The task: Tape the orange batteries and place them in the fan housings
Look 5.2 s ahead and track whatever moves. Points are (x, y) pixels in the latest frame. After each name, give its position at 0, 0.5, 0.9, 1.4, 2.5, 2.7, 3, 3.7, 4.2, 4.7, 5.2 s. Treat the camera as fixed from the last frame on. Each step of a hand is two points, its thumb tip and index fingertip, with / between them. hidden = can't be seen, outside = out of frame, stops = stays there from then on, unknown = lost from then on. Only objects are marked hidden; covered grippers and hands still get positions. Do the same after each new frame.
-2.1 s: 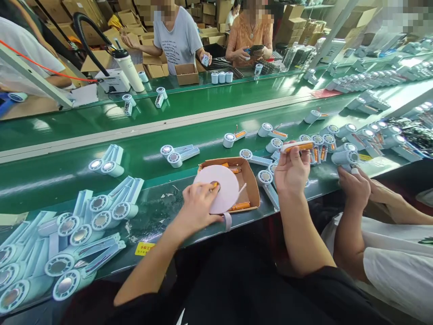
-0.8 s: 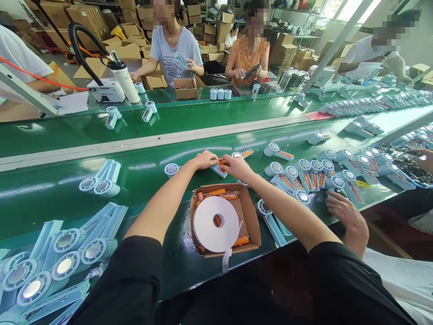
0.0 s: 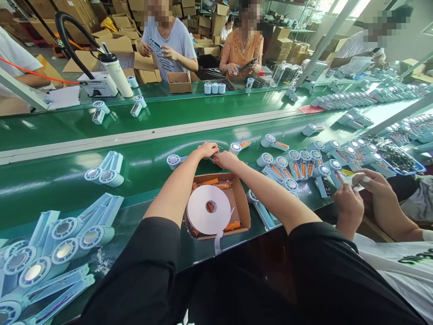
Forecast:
white foam tape roll: (209, 209) (210, 209) (209, 206) (157, 190) (197, 212) (197, 210) (198, 210) (203, 200) stops
orange battery: (227, 159) (254, 159) stops
orange battery: hidden hidden hidden hidden (247, 247) (243, 246) (254, 248) (314, 215) (225, 151) (217, 159) (231, 174)
light blue fan housing: (212, 155) (244, 153) stops
light blue fan housing: (179, 161) (179, 161) (179, 161) (179, 161) (179, 161) (179, 161) (179, 161) (213, 154) (212, 157) (210, 156) (223, 170)
left hand: (221, 153)/(219, 150) (216, 202)/(223, 185) (204, 237)/(213, 212) (178, 218)/(163, 195) (184, 230)/(202, 216) (182, 229)/(202, 215) (208, 233)/(206, 213) (216, 159)/(213, 156) (214, 157)/(211, 157) (218, 154)/(215, 151) (206, 210)/(210, 192)
right hand: (214, 163)/(214, 159) (249, 182)/(250, 195) (245, 209)/(240, 210) (211, 240)/(215, 238) (229, 205)/(225, 201) (227, 212)/(222, 200) (237, 206)/(245, 191) (275, 185)/(286, 174) (224, 154)/(221, 147) (217, 164)/(213, 158) (262, 182)/(255, 192)

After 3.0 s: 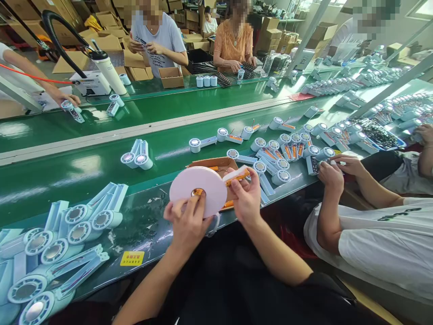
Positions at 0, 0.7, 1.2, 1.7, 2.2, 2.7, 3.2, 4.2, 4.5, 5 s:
white foam tape roll: (198, 191) (202, 183) (202, 183) (202, 183) (204, 184) (193, 182) (150, 181) (179, 192) (184, 193) (180, 190)
orange battery: (237, 178) (272, 138) (218, 134) (212, 145) (221, 141) stops
orange battery: hidden hidden hidden hidden hidden hidden hidden (217, 167) (208, 176) (219, 171)
light blue fan housing: (202, 144) (208, 139) (207, 143) (206, 142) (214, 137) stops
left hand: (208, 211)/(205, 192) (211, 147)/(209, 145) (210, 147)/(207, 147) (213, 144)/(210, 142) (205, 192)/(208, 177) (196, 204)/(194, 183) (171, 198)/(158, 180) (181, 212)/(183, 193) (179, 213)/(190, 195) (193, 208)/(191, 189)
right hand: (231, 180)/(239, 169) (264, 159)/(273, 149) (218, 142)/(216, 136) (213, 152)/(209, 148) (254, 161)/(249, 172) (214, 192)/(216, 181) (202, 228)/(203, 227) (217, 172)/(220, 164) (210, 179)/(205, 180) (212, 177)/(211, 170)

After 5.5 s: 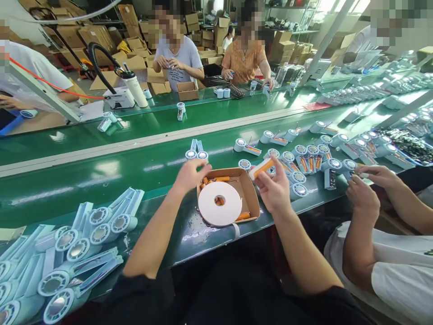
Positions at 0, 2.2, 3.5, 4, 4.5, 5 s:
white foam tape roll: (220, 202) (220, 202) (180, 185) (197, 193) (207, 195) (216, 191)
orange battery: (264, 168) hidden (204, 149) stops
orange battery: hidden hidden hidden (234, 183) (237, 192) (287, 164)
light blue fan housing: (192, 151) (198, 164) (199, 155) stops
left hand: (210, 176)/(207, 165) (203, 162)/(199, 158) (190, 204)/(181, 191) (192, 213)/(200, 197) (196, 211)/(212, 199) (232, 212)/(224, 192)
right hand: (262, 168)/(268, 155) (189, 167)/(190, 162) (227, 186)/(224, 183) (234, 190)/(229, 181) (233, 197)/(227, 185) (286, 163)/(285, 162)

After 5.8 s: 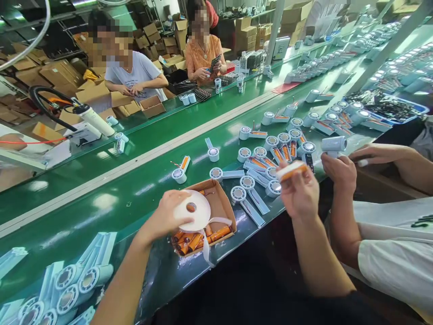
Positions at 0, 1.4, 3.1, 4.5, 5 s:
white foam tape roll: (191, 209) (210, 202) (132, 239) (182, 244) (172, 238)
orange battery: (292, 172) (158, 183) (192, 160) stops
light blue fan housing: (212, 151) (179, 175) (190, 169) stops
left hand: (194, 214)/(193, 194) (170, 179)/(168, 175) (159, 257)/(139, 244) (188, 268)/(185, 251) (167, 262)/(177, 247)
right hand: (299, 168)/(298, 161) (169, 179)/(166, 177) outside (182, 224)/(186, 214) (180, 241)/(182, 223)

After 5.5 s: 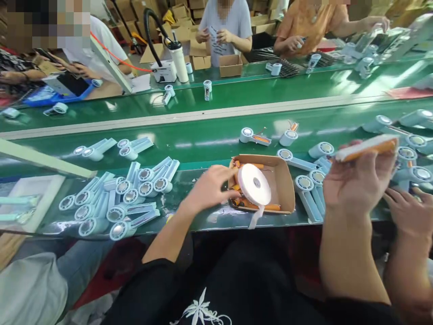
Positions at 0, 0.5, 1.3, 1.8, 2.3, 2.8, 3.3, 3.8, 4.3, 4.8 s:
white foam tape roll: (255, 184) (255, 184) (255, 184) (255, 184) (255, 184) (251, 178) (197, 165) (217, 177) (232, 189) (233, 186)
orange battery: (369, 149) (360, 206) (234, 135) (233, 143) (249, 145) stops
orange battery: hidden hidden hidden hidden hidden hidden hidden hidden (290, 182) (268, 188)
light blue fan housing: (166, 179) (171, 178) (224, 141) (227, 141) (234, 139) (258, 136) stops
left hand: (235, 193)/(235, 172) (171, 190)/(169, 185) (228, 144)/(226, 146) (236, 134)/(232, 137) (245, 141)/(244, 131) (243, 194)/(254, 182) (205, 187)/(198, 170) (214, 197)/(219, 180) (220, 206)/(233, 192) (218, 197)/(238, 191)
right hand: (376, 147)/(384, 138) (345, 208)/(364, 203) (233, 142)/(231, 137) (233, 148)/(232, 143) (244, 145)/(242, 145) (291, 194)/(285, 204) (244, 193)/(245, 194) (254, 195)/(247, 180) (289, 189)/(298, 192) (262, 199)/(259, 184)

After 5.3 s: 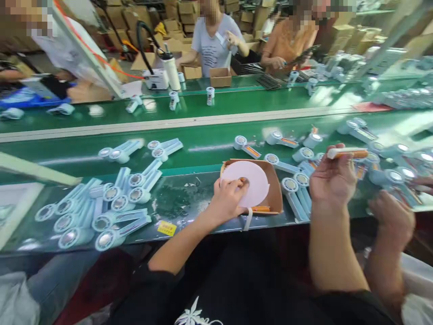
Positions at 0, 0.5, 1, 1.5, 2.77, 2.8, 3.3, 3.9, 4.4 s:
white foam tape roll: (245, 183) (242, 181) (242, 181) (242, 181) (242, 181) (242, 181) (233, 173) (196, 174) (221, 187)
orange battery: (349, 154) (324, 211) (319, 181) (243, 145) (248, 150) (251, 149) (251, 149) hidden hidden
light blue fan housing: (144, 175) (140, 177) (192, 143) (231, 151) (241, 145) (242, 143) (248, 144) hidden hidden
left hand: (248, 214)/(250, 188) (144, 175)/(144, 179) (185, 152)/(190, 153) (226, 154)/(228, 155) (240, 145)/(240, 137) (239, 146)/(240, 137) (228, 195)/(236, 180) (199, 198)/(195, 178) (216, 204)/(224, 192)
right hand: (333, 151)/(331, 152) (317, 209)/(332, 203) (311, 185)/(323, 177) (241, 146)/(240, 139) (254, 146)/(253, 144) (254, 146)/(253, 144) (296, 191)/(285, 191) (244, 187)/(247, 183) (277, 176)/(275, 172)

